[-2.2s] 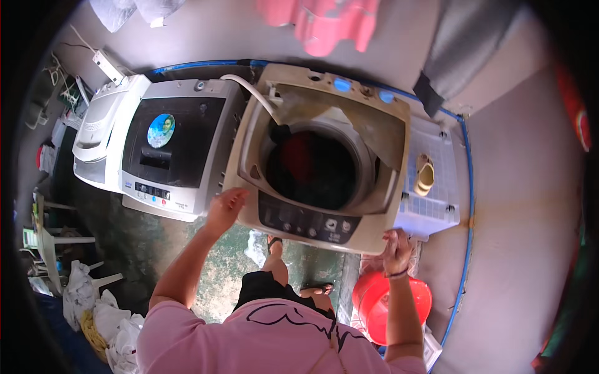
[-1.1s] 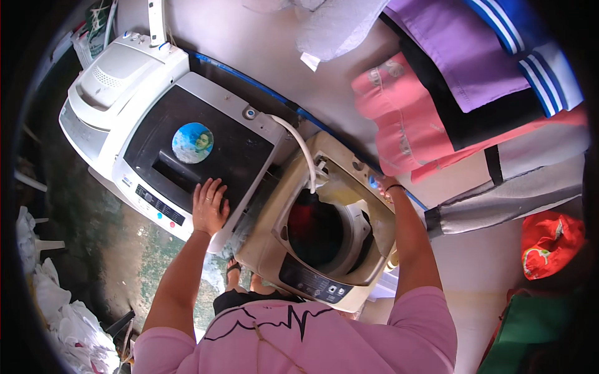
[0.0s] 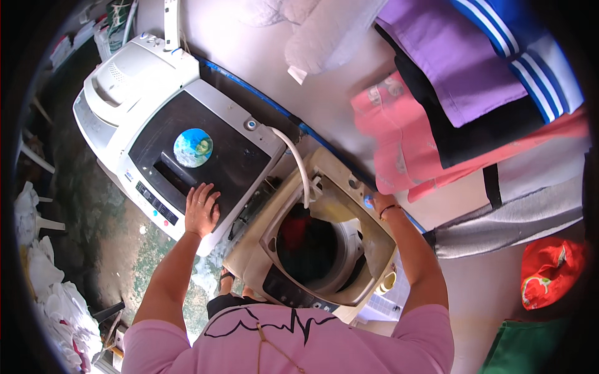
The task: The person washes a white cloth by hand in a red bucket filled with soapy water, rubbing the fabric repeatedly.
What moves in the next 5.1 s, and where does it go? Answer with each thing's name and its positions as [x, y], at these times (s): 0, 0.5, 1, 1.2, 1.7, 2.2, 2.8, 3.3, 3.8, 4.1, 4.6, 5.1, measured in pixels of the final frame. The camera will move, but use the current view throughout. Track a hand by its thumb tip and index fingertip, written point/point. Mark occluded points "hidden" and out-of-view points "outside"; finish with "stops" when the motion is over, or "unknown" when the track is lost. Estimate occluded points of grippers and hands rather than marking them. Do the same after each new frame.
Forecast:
left hand: [216, 206]/[217, 193] [218, 208]/[220, 196] [216, 210]/[219, 199] [217, 207]/[221, 196] [217, 203]/[219, 190] [212, 203]/[215, 192] [212, 203]/[214, 192] [213, 203]/[215, 192] [217, 205]/[219, 191] [210, 214]/[212, 201] [207, 200]/[212, 189] [234, 211]/[239, 202]
right hand: [369, 200]/[376, 198] [304, 138]/[309, 137] [297, 139]/[297, 140] [304, 138]/[303, 136] [306, 135]/[309, 135] [304, 134]/[305, 137] [299, 133]/[300, 135] [304, 136]/[305, 141] [312, 139]/[314, 139] [296, 147]/[302, 146] [308, 240]/[307, 235] [312, 359]/[308, 358]

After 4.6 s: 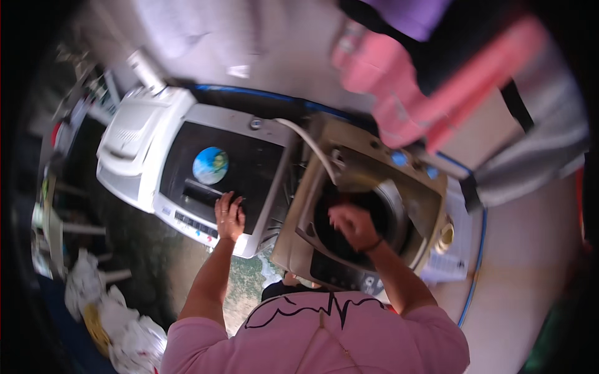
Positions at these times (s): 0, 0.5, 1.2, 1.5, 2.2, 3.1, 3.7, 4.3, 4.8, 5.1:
white cloth: hidden [401, 336] [401, 336] [406, 335] [387, 326] [409, 342] [412, 349] [406, 343] [407, 340] [411, 338]
left hand: [239, 209]/[240, 199] [263, 212]/[264, 203] [364, 332]/[369, 329] [392, 347]/[393, 343] [400, 327]/[396, 329] [404, 329]/[399, 328] [427, 338]/[418, 330] [424, 328]/[413, 324] [406, 337]/[407, 326] [417, 324]/[410, 317]
right hand: [337, 220]/[335, 216] [373, 339]/[370, 338] outside outside [355, 325]/[354, 328] [414, 343]/[406, 346] [415, 359]/[423, 356] [421, 350]/[418, 349] [430, 339]/[427, 336] [429, 346]/[432, 343]

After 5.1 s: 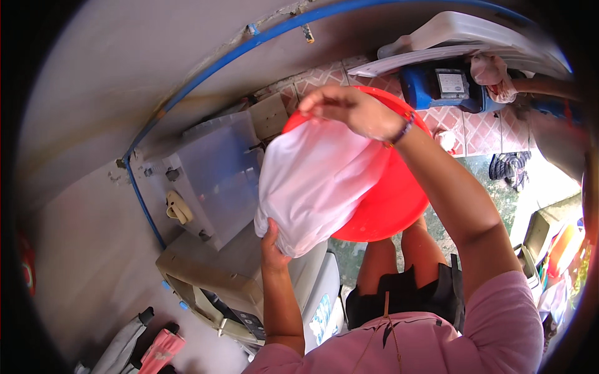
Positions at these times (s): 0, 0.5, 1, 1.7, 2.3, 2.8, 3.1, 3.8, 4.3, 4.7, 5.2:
white cloth: [316, 185] [307, 182] [330, 187] [335, 170] [342, 164] [345, 159] [328, 178] [341, 171] [344, 189] [325, 187] [327, 180]
left hand: [270, 219]/[281, 202] [252, 223]/[265, 198] [316, 209]/[324, 195] [343, 186]/[346, 178] [347, 196]/[353, 189] [343, 195]/[352, 184] [308, 195]/[305, 180] [337, 188]/[346, 183] [321, 206]/[329, 190] [297, 217]/[300, 193] [290, 204]/[299, 186]
right hand: [319, 115]/[305, 111] [341, 187]/[335, 173] [351, 167]/[354, 170] [313, 211]/[321, 215] [320, 203]/[328, 207] [325, 206]/[325, 207] [353, 138]/[367, 148] [299, 236]/[312, 231] [332, 177]/[338, 169] [351, 114]/[360, 137] [364, 186]/[361, 171]

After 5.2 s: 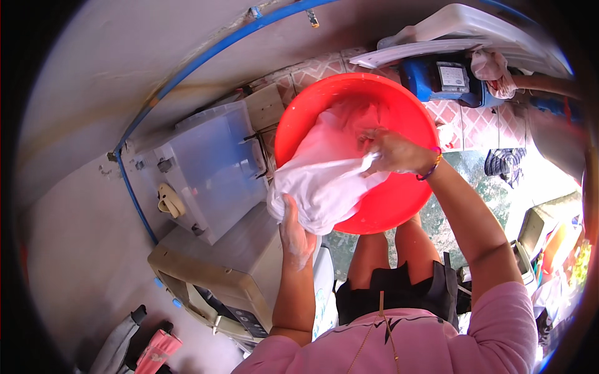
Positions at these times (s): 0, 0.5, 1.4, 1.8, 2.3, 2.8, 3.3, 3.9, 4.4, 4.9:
white cloth: [328, 170] [350, 155] [333, 195] [327, 190] [346, 178] [330, 192] [306, 187] [333, 161] [356, 150] [331, 179]
left hand: [288, 196]/[296, 178] [337, 185]/[343, 174] [280, 225]/[305, 186] [282, 218]/[289, 192] [310, 181]/[335, 169] [296, 213]/[299, 208] [258, 224]/[272, 200] [298, 185]/[300, 168] [342, 196]/[364, 177] [294, 203]/[311, 185]
right hand: [364, 177]/[361, 162] [313, 199]/[324, 200] [340, 140]/[334, 145] [343, 158]/[344, 152] [301, 198]/[300, 192] [251, 161]/[253, 140] [355, 161]/[349, 156] [313, 192]/[318, 200] [323, 190]/[325, 192] [349, 129]/[360, 133]

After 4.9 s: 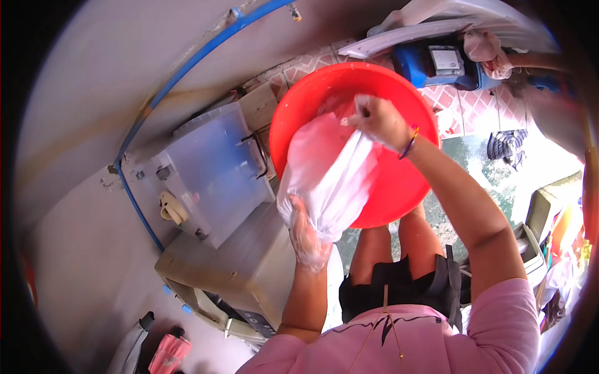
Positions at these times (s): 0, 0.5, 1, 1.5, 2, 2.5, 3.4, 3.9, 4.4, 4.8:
white cloth: [329, 173] [338, 147] [349, 148] [346, 145] [325, 158] [348, 150] [346, 148] [344, 178] [324, 174] [352, 147]
left hand: [293, 200]/[310, 180] [314, 189]/[319, 176] [352, 180]/[360, 167] [347, 178]/[355, 169] [289, 189]/[294, 174] [346, 173]/[359, 181] [342, 187]/[341, 194] [315, 201]/[331, 173] [298, 190]/[302, 170] [344, 176]/[346, 161]
right hand: [344, 119]/[356, 123] [311, 199]/[304, 189] [326, 153]/[326, 155] [321, 192]/[317, 186] [349, 168]/[355, 159] [322, 159]/[334, 166] [314, 219]/[319, 219] [321, 175]/[321, 173] [351, 141]/[352, 141] [314, 188]/[315, 182]

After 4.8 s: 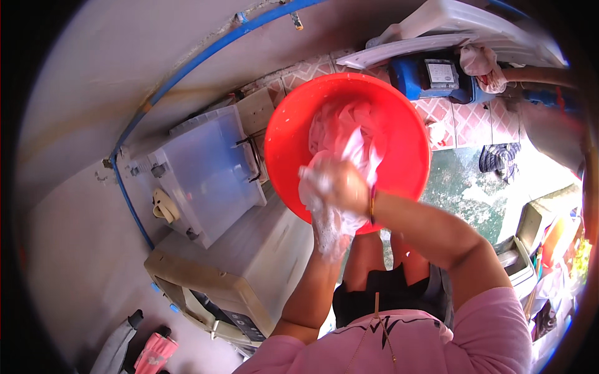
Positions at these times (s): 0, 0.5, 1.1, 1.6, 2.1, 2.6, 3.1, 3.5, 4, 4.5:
white cloth: [344, 154] [330, 181] [349, 170] [342, 156] [337, 155] [316, 177] [323, 165] [325, 163] [313, 165] [312, 178]
left hand: [335, 182]/[338, 168] [317, 213]/[302, 190] [337, 180]/[345, 168] [329, 185]/[338, 169] [320, 193]/[331, 175] [289, 199]/[290, 182] [363, 192]/[360, 186] [366, 192]/[364, 187] [355, 173]/[362, 169] [288, 186]/[293, 178]
right hand: [306, 192]/[307, 187] [309, 119]/[324, 120] [308, 177]/[305, 175] [298, 214]/[298, 208] [314, 215]/[315, 213] [340, 152]/[343, 151] [321, 149]/[321, 154] [312, 177]/[315, 175] [330, 188]/[331, 190] [334, 140]/[342, 136]

